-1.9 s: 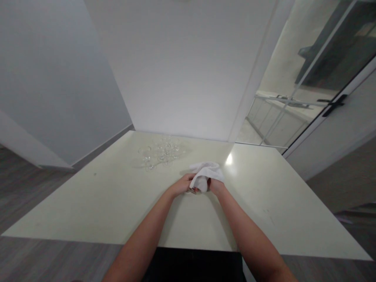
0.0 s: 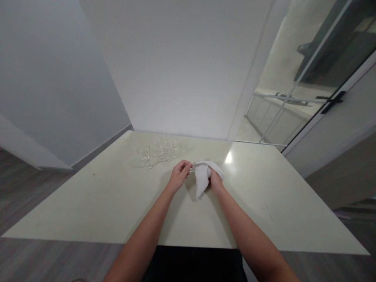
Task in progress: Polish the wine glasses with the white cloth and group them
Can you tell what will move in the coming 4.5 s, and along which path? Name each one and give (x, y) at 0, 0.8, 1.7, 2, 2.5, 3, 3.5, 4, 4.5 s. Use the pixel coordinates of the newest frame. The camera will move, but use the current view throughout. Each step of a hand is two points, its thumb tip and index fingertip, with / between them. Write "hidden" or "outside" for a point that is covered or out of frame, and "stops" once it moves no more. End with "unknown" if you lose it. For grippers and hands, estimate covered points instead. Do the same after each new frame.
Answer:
left hand: (191, 164)/(191, 168) (192, 166)/(189, 169) (196, 171)/(192, 169) (196, 171)/(192, 170) (191, 168)/(188, 171) (194, 170)/(189, 172) (197, 175)/(193, 173) stops

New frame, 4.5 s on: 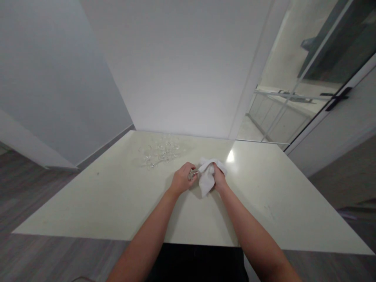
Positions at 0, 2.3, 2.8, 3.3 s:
left hand: (196, 174)/(196, 168) (202, 178)/(201, 176) (201, 178)/(203, 176) (203, 176)/(198, 182)
right hand: (212, 164)/(210, 163) (203, 169)/(205, 170) (204, 169)/(205, 168) unknown

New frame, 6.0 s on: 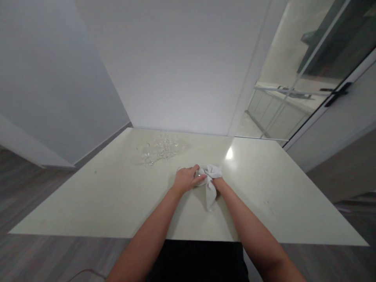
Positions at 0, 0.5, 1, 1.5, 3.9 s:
clear wine glass: (197, 174) (198, 174) (198, 174) (198, 171) (196, 166)
left hand: (205, 177)/(199, 172) (208, 181)/(202, 170) (207, 178)/(201, 170) (205, 176)/(200, 166) (203, 173)/(192, 161)

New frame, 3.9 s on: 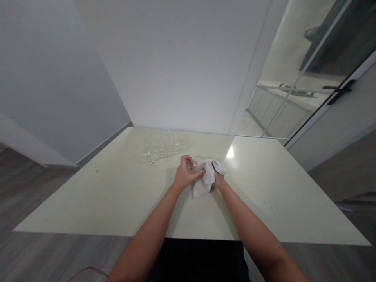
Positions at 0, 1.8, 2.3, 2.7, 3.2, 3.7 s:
white cloth: (207, 175) (204, 193) (205, 195) (205, 193) (204, 193) (202, 190)
left hand: (203, 172)/(192, 160) (196, 168)/(196, 158) stops
right hand: (205, 165)/(202, 166) (198, 173)/(196, 175) (196, 175)/(195, 176) (197, 176)/(196, 176) (196, 176)/(196, 176) (194, 176)/(192, 175)

